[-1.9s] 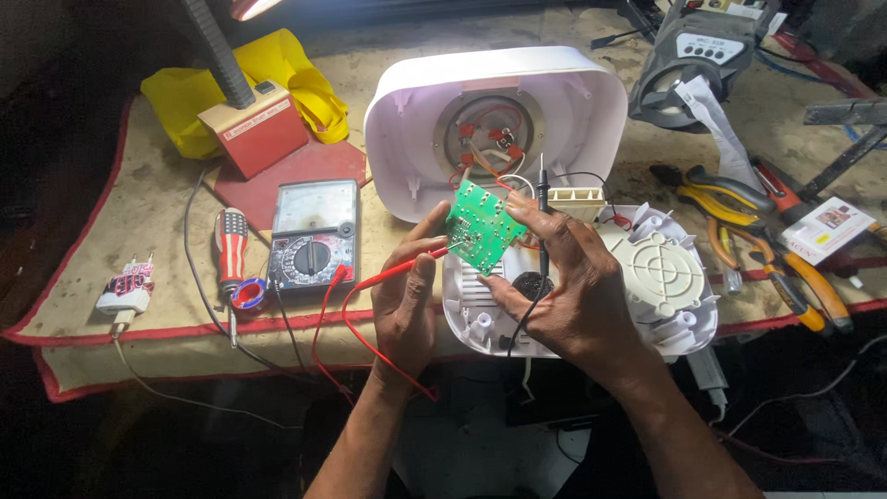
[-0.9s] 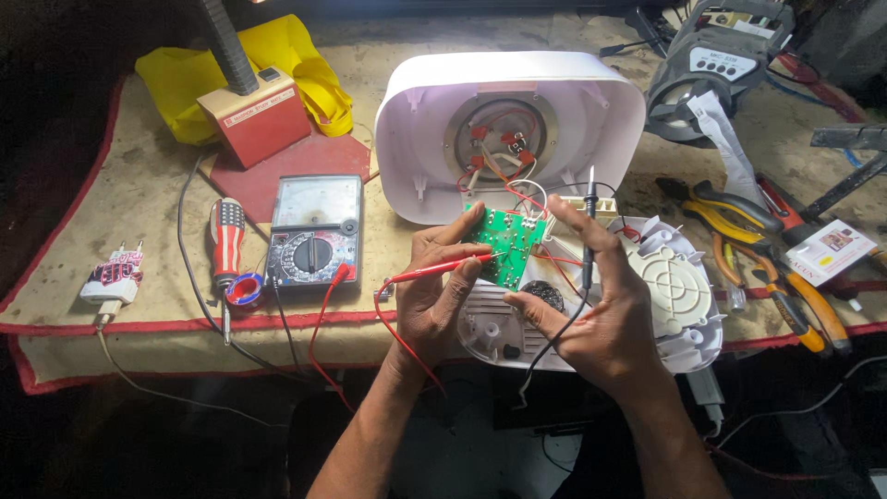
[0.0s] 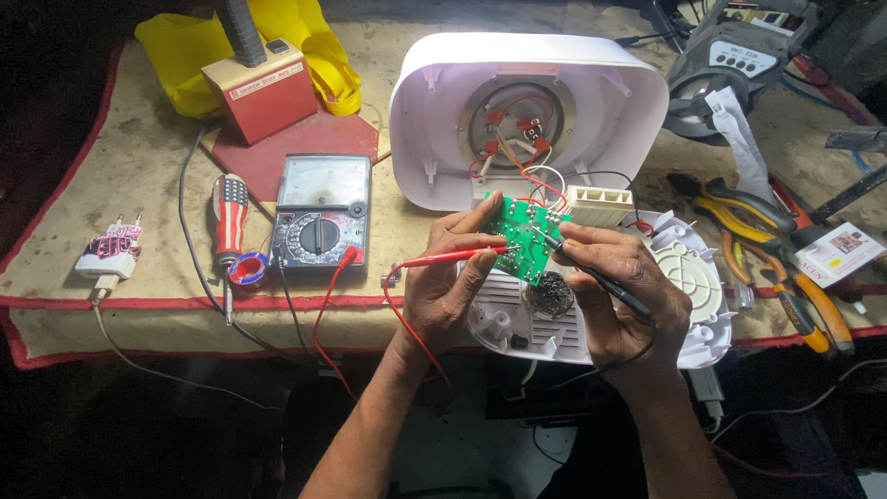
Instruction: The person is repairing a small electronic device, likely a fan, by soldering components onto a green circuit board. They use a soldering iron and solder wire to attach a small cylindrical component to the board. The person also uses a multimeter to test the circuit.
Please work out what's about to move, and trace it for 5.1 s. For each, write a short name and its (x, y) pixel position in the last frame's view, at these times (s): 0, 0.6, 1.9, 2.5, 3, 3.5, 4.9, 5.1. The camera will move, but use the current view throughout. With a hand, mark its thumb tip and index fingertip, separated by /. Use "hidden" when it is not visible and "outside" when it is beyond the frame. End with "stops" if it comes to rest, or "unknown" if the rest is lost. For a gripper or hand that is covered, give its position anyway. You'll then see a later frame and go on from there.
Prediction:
black multimeter probe: (599, 276) (599, 274) (594, 271) (595, 270) (594, 268) (593, 269) (590, 239) (589, 240)
right hand: (575, 277)/(566, 252) (568, 265)/(572, 252) (565, 260)/(568, 249) (564, 259)/(567, 247) (564, 257)/(568, 250) (562, 256)/(564, 252) (518, 290)/(561, 226) (520, 289)/(568, 227)

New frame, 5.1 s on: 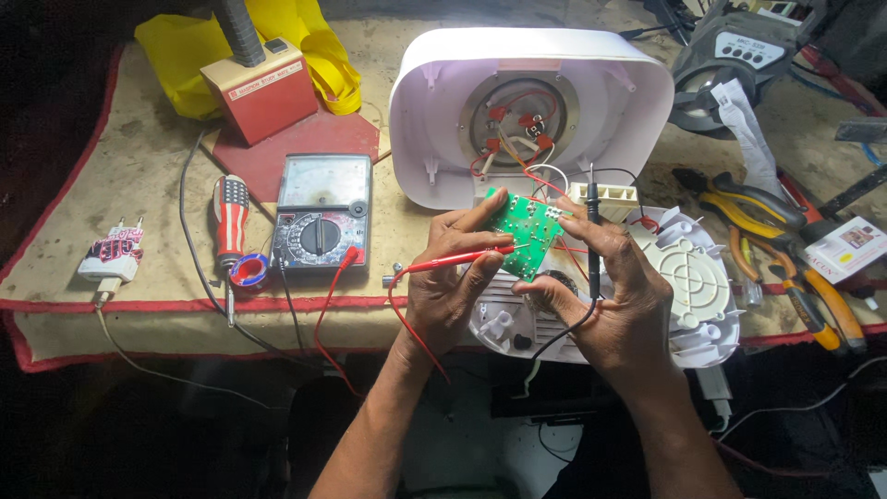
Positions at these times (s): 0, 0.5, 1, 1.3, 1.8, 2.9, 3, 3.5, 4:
black multimeter probe: (593, 237) (592, 240) (597, 240) (627, 272) (630, 287) stops
right hand: (524, 287)/(571, 225) (522, 288)/(566, 229) (514, 304)/(572, 228) (611, 279)/(605, 225) (581, 269)/(591, 261) (578, 268)/(583, 263) stops

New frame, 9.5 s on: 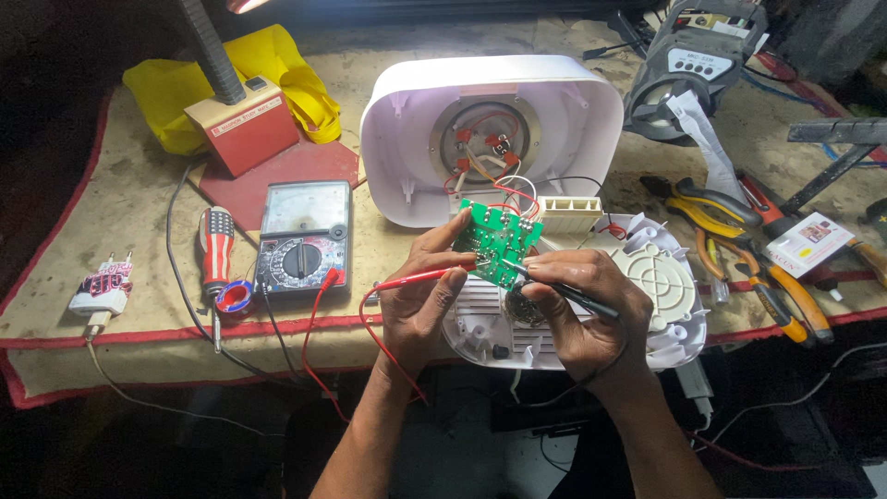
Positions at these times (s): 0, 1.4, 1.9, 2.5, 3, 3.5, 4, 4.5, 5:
black multimeter probe: (570, 292) (581, 297) (582, 296) (583, 296) (583, 293) (584, 294) (584, 293) (586, 253) (582, 265)
right hand: (526, 283)/(529, 275) (537, 289)/(536, 284) (535, 284)/(538, 282) (536, 283)/(539, 281) (538, 279)/(542, 279) (538, 279)/(543, 281) (539, 279)/(542, 280) (551, 269)/(541, 251) (523, 275)/(536, 253)

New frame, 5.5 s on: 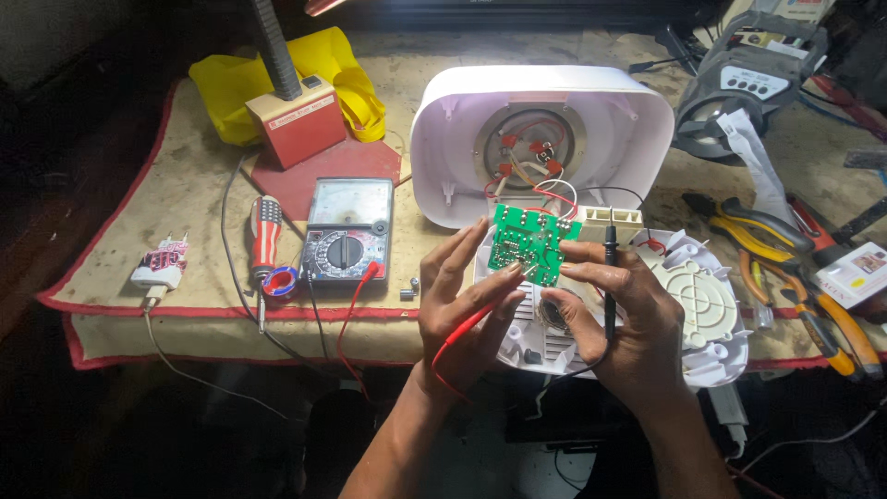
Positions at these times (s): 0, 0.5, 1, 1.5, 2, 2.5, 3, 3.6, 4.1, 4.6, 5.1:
green circuit board: (531, 245) (509, 270) stops
red multimeter probe: (471, 320) (405, 340) (387, 339) (439, 378) (493, 396) (561, 464) (533, 421) (526, 421) (520, 435) (535, 461) (540, 468)
black multimeter probe: (610, 277) (597, 297) (623, 301) (559, 351) (623, 362) (594, 400) (592, 425) (593, 435) (585, 438) (594, 476) (594, 469)
small cylindrical capacitor: (406, 295) (409, 290) (412, 284) (436, 309) (461, 335) (485, 361) (508, 390) (513, 405) (507, 415) (509, 413) (517, 419)
left hand: (525, 291)/(523, 271) (416, 306)/(418, 283) (411, 306)/(403, 282) (474, 376)/(485, 345) (488, 381)/(461, 319) (482, 375)/(487, 350) (502, 407)/(504, 381) (508, 423)/(508, 402) (503, 429)/(495, 411) (502, 421)/(501, 405) (508, 432)/(507, 413)
right hand: (546, 292)/(561, 271) (553, 296)/(553, 292) (584, 301)/(579, 290) (501, 388)/(511, 364) (568, 384)/(574, 365) (570, 414)/(555, 378) (527, 436)/(542, 428) (514, 435)/(539, 416) (526, 449)/(534, 419) (562, 463)/(551, 434) (556, 460)/(540, 430)

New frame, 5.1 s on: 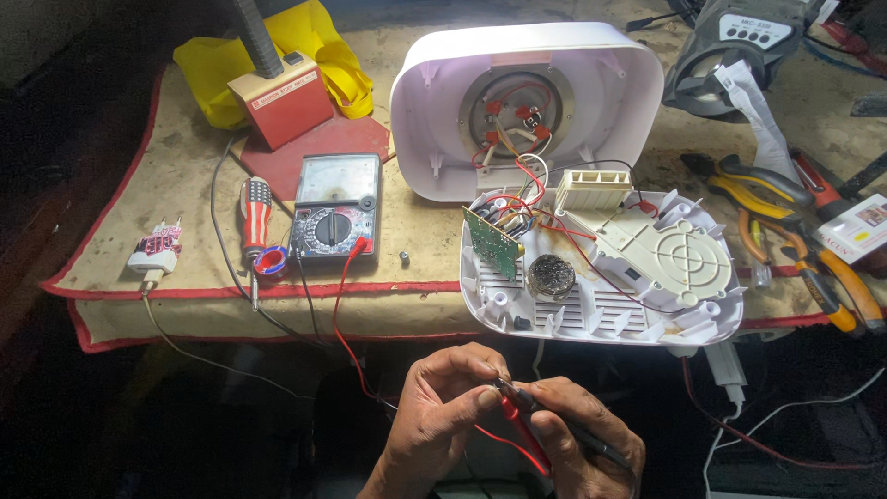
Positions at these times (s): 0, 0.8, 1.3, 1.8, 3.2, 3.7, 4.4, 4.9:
red multimeter probe: (524, 431) (516, 432) (507, 410) (508, 393) (518, 388) (501, 399) (507, 420) (493, 422)
black multimeter probe: (577, 430) (569, 435) (552, 404) (561, 418) (577, 417) (567, 426) (557, 438) (548, 451)
small cylindrical capacitor: (499, 384) (491, 390) (490, 381) hidden (420, 270) stops
small cylindrical capacitor: (405, 258) (405, 258) (405, 258) hidden (440, 338) (470, 378) (484, 395) (478, 402)
left hand: (492, 397)/(491, 379) (488, 404)/(487, 387) (487, 392)/(484, 377) (430, 265)/(428, 263) (441, 355)/(431, 325) (474, 396)/(471, 368) (476, 409)/(478, 388) (477, 416)/(482, 400)
right hand: (539, 423)/(525, 395) (535, 426)/(519, 400) (525, 426)/(517, 394) (499, 414)/(516, 395) (514, 412)/(531, 393) (507, 416)/(515, 399) (537, 452)/(516, 403) (519, 446)/(510, 419)

